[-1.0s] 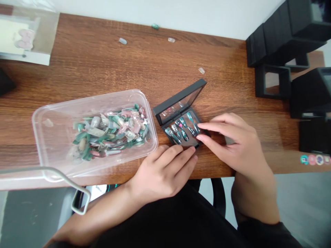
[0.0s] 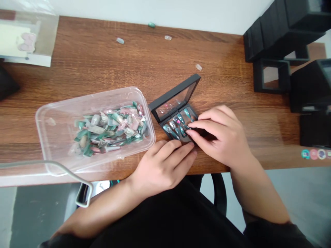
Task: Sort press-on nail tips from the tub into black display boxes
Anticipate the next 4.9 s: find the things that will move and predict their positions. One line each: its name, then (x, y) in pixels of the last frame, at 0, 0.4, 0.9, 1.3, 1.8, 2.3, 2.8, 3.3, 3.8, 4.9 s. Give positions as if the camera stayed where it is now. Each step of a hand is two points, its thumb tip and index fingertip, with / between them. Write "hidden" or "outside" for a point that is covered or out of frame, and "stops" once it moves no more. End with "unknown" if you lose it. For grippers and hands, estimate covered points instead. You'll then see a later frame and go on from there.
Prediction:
black hinged display box: (177, 117) (177, 117) (179, 118) (178, 117) (179, 119) (177, 116) (180, 119) (182, 125) stops
left hand: (186, 160)/(196, 152) (186, 160)/(196, 152) (186, 161)/(195, 154) (186, 160)/(194, 153) (188, 164)/(197, 161) (181, 161)/(185, 160) (177, 156)/(181, 153) (173, 157)/(182, 150) (170, 150)/(175, 147) (172, 152)/(180, 143)
right hand: (190, 130)/(191, 128) (190, 126)/(192, 129) (201, 123)/(198, 123) (199, 126)/(196, 123) (200, 127)/(197, 122) (212, 119)/(210, 114) (200, 102)/(209, 59) (201, 118)/(197, 111) (192, 144)/(198, 147) (190, 145)/(197, 147)

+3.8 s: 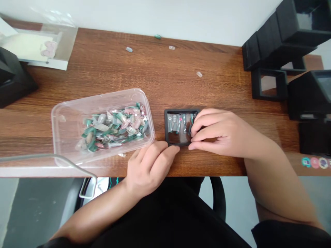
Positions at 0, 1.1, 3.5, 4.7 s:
black hinged display box: (182, 127) (182, 127) (187, 133) (184, 131)
right hand: (191, 145)/(197, 148) (189, 146)/(196, 148) (200, 147)/(199, 149) (191, 146)/(188, 148)

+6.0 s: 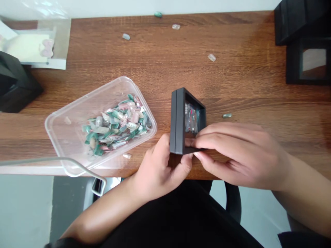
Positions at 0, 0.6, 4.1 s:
black hinged display box: (188, 122) (191, 121) (216, 129)
left hand: (189, 156)/(190, 149) (191, 158)/(194, 150) (199, 150)/(195, 124)
right hand: (203, 148)/(201, 154) (202, 149)/(207, 159) unknown

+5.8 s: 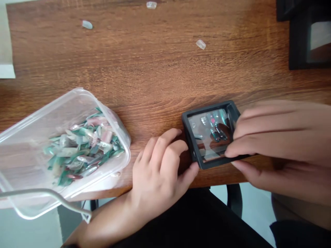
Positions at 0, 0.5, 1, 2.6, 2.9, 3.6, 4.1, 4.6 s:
black hinged display box: (213, 134) (220, 134) (221, 127) (214, 133) (211, 154) (209, 142) (206, 139) (206, 139)
left hand: (195, 161)/(184, 146) (197, 162)/(196, 140) (200, 162)/(198, 144) (201, 170)/(198, 171) (186, 168)/(200, 164) (182, 159)/(199, 145) (183, 157)/(193, 145) (186, 157)/(194, 143)

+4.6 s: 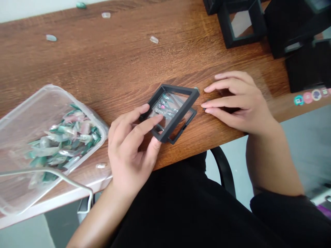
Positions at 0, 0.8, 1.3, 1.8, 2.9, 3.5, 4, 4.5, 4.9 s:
black hinged display box: (171, 114) (171, 116) (171, 116) (171, 115) (170, 119) (169, 119) (168, 119) (165, 121) (162, 123)
left hand: (160, 134)/(160, 118) (160, 134)/(161, 118) (159, 134)/(160, 119) (159, 135)/(159, 120) (157, 136)/(160, 122) (155, 137)/(159, 122) (152, 137)/(159, 122) (142, 138)/(159, 121) (156, 136)/(157, 118)
right hand: (208, 109)/(205, 108) (209, 148)/(209, 135) (208, 145)/(207, 145) (221, 149)/(212, 151) (190, 113)/(185, 116) (188, 115)/(181, 116) (195, 113)/(187, 113) (193, 119)/(183, 114) (184, 130)/(183, 127)

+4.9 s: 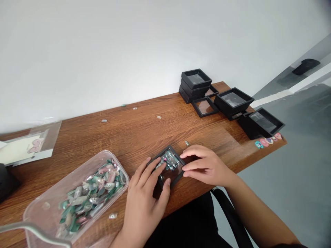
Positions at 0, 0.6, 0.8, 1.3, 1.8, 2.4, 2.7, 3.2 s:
black hinged display box: (169, 169) (168, 169) (168, 167) (172, 167) (171, 173) (174, 180) (168, 205) outside
left hand: (164, 180)/(165, 165) (166, 179)/(167, 164) (168, 181)/(167, 165) (168, 182)/(152, 156) (171, 187)/(152, 156) (178, 201)/(153, 168) (169, 221)/(150, 177) outside
right hand: (185, 174)/(184, 171) (184, 175)/(186, 174) (184, 175)/(186, 174) (187, 180)/(188, 177) (188, 184)/(185, 174) (181, 175)/(176, 167) (175, 197)/(173, 184) outside/(140, 247)

